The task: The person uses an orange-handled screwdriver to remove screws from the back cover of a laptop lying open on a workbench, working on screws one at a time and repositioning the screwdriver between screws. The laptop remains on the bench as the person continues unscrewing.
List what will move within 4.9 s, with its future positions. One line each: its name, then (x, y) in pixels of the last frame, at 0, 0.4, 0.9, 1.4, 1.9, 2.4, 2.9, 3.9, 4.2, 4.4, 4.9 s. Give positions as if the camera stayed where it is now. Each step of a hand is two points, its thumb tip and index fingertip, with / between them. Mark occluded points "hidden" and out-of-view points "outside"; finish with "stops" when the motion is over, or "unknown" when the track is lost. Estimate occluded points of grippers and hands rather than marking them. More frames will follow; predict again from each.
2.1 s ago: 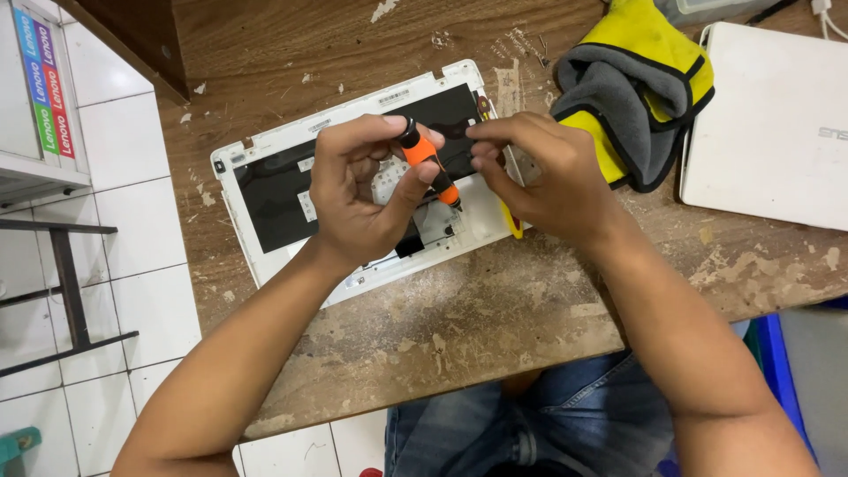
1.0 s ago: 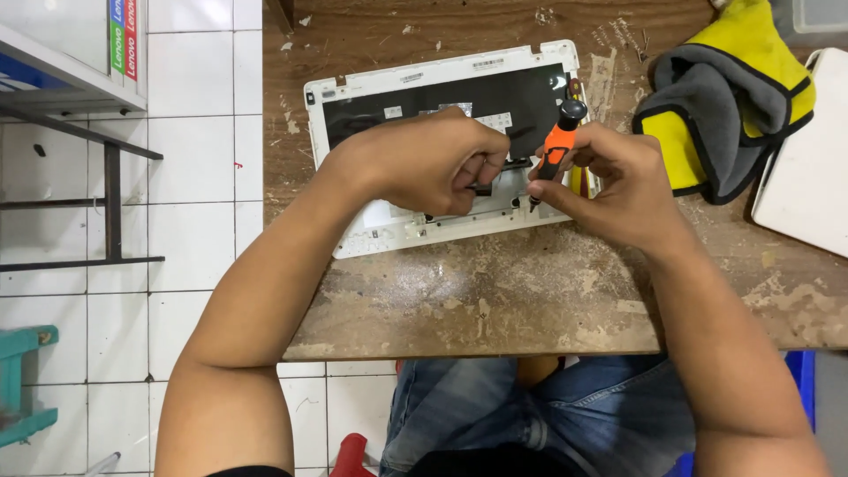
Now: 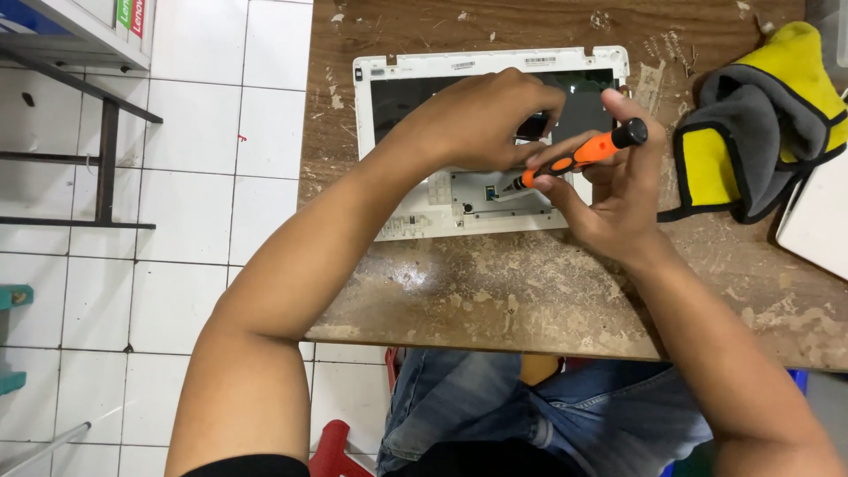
orange and black screwdriver: (580, 156) (498, 136) (559, 129) (531, 132) (487, 131) (470, 150) (456, 154) (539, 158) (571, 144) (547, 157) (567, 151)
left hand: (531, 153)/(540, 144) (517, 102)/(544, 108) (521, 140)/(549, 97) (512, 123)/(550, 100) (505, 99)/(546, 95) (530, 142)/(547, 99) (534, 135)/(545, 95) (601, 95)/(612, 95) (612, 100)/(608, 104) (597, 137)/(594, 152) (591, 128)/(604, 144)
right hand: (537, 181)/(602, 102) (472, 165)/(530, 107) (522, 154)/(620, 92) (495, 163)/(575, 96) (461, 162)/(509, 106) (446, 173)/(484, 129) (448, 173)/(457, 131) (521, 186)/(559, 141) (528, 175)/(577, 120) (540, 176)/(554, 142) (527, 181)/(539, 169)

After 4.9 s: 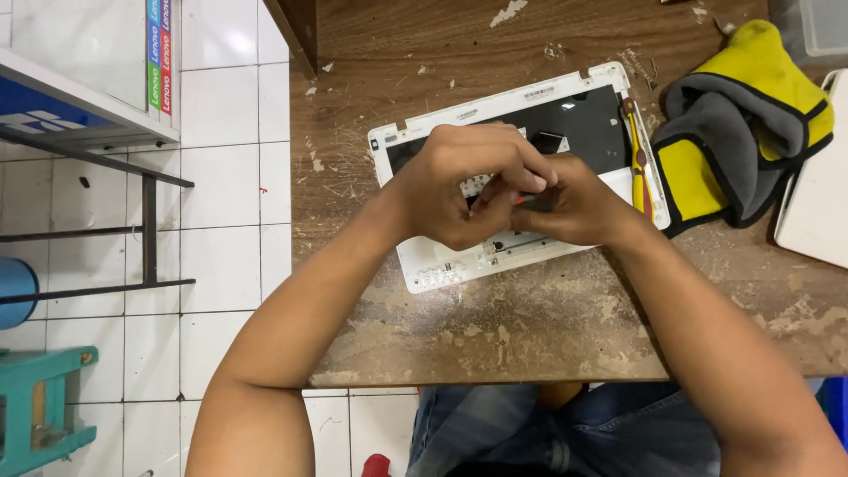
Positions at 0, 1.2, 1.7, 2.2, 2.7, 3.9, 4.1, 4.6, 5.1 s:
orange and black screwdriver: (511, 197) (504, 196) (513, 199) (499, 183) (490, 173) (488, 184) (499, 190) (512, 181) (498, 183)
left hand: (518, 181)/(531, 195) (534, 211)/(519, 200) (518, 194)/(514, 194) (530, 185)/(514, 175) (530, 177)/(502, 160) (502, 188)/(490, 185) (524, 202)/(512, 199) (553, 190)/(536, 158) (518, 190)/(520, 172)
right hand: (488, 224)/(497, 212) (485, 230)/(495, 212) (478, 223)/(495, 202) (472, 212)/(476, 204) (481, 208)/(476, 201) (495, 209)/(491, 213) (497, 222)/(474, 212) (476, 211)/(474, 211) (479, 215)/(481, 197)

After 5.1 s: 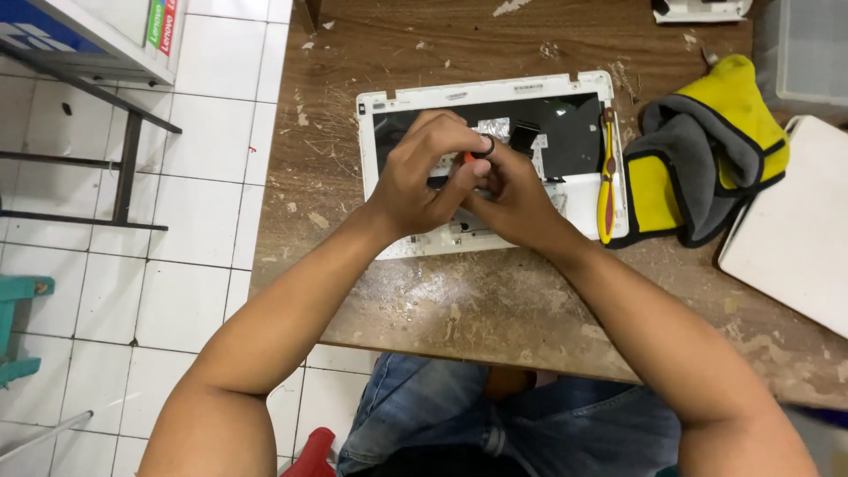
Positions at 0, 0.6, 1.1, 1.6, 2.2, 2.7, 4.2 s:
orange and black screwdriver: (470, 158) (463, 163) (460, 164) (459, 173) (454, 163) (457, 173) (460, 173)
left hand: (485, 163)/(490, 146) (479, 167)/(482, 155) (477, 165)/(484, 149) (473, 176)/(479, 163) (470, 168)/(468, 153) (489, 176)/(472, 158) (485, 169)/(486, 157)
right hand: (450, 190)/(455, 171) (447, 196)/(439, 194) (452, 202)/(437, 190) (451, 198)/(442, 191) (454, 188)/(444, 188) stops

